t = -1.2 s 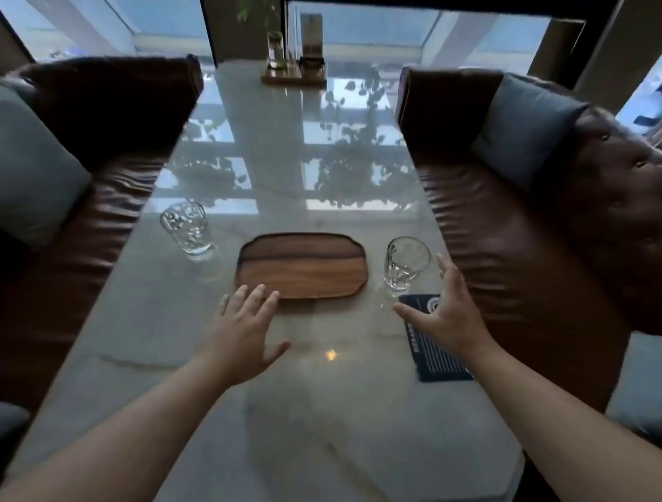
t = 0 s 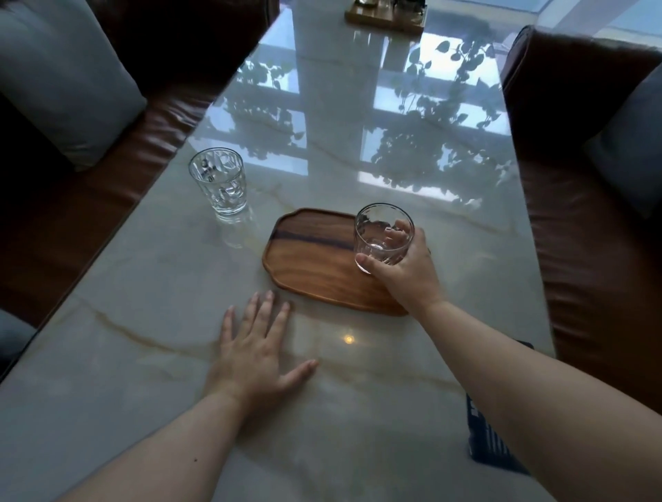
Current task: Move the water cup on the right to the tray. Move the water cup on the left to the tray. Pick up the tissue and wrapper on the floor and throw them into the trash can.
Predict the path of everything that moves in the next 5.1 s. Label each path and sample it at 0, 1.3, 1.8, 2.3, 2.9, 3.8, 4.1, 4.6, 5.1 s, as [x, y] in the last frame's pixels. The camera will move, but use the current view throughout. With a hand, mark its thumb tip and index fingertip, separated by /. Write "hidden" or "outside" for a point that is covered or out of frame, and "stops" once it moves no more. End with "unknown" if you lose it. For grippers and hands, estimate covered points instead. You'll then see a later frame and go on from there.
clear drinking glass: [220, 182] [220, 182] [225, 173] [311, 230] [322, 233] [322, 233] [322, 233] hidden hidden
left hand: [314, 357]/[283, 309] [253, 204]/[183, 164] [254, 178]/[210, 161] [329, 252]/[292, 206] [329, 275]/[288, 221] unknown
right hand: [356, 260]/[392, 225] [327, 386]/[336, 333] [328, 386]/[337, 333] [328, 387]/[336, 334] [329, 387]/[336, 330] outside outside outside outside

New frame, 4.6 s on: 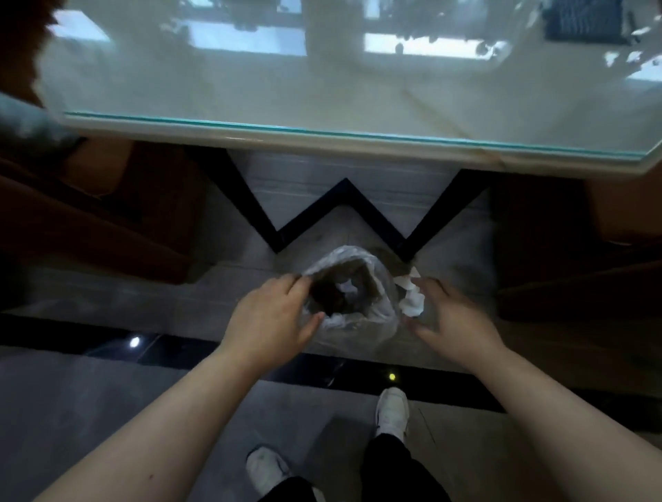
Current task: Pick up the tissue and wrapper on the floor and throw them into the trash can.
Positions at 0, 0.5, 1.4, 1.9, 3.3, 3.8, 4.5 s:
white tissue scrap: [407, 279] [407, 279] [415, 290] [409, 292] hidden hidden hidden
white tissue piece: [412, 302] [412, 302] [423, 317] [442, 323] [350, 300] hidden hidden
left hand: [325, 315]/[312, 279] [423, 301]/[423, 279] [421, 286]/[419, 277] [409, 293]/[406, 289] [328, 296]/[327, 288] [223, 311]/[220, 303] [246, 320]/[247, 315]
right hand: [404, 317]/[413, 281] [437, 314]/[450, 303] [429, 319]/[431, 319] [448, 323]/[449, 324] [352, 294]/[351, 276] [256, 313]/[257, 302] [277, 315]/[287, 304]

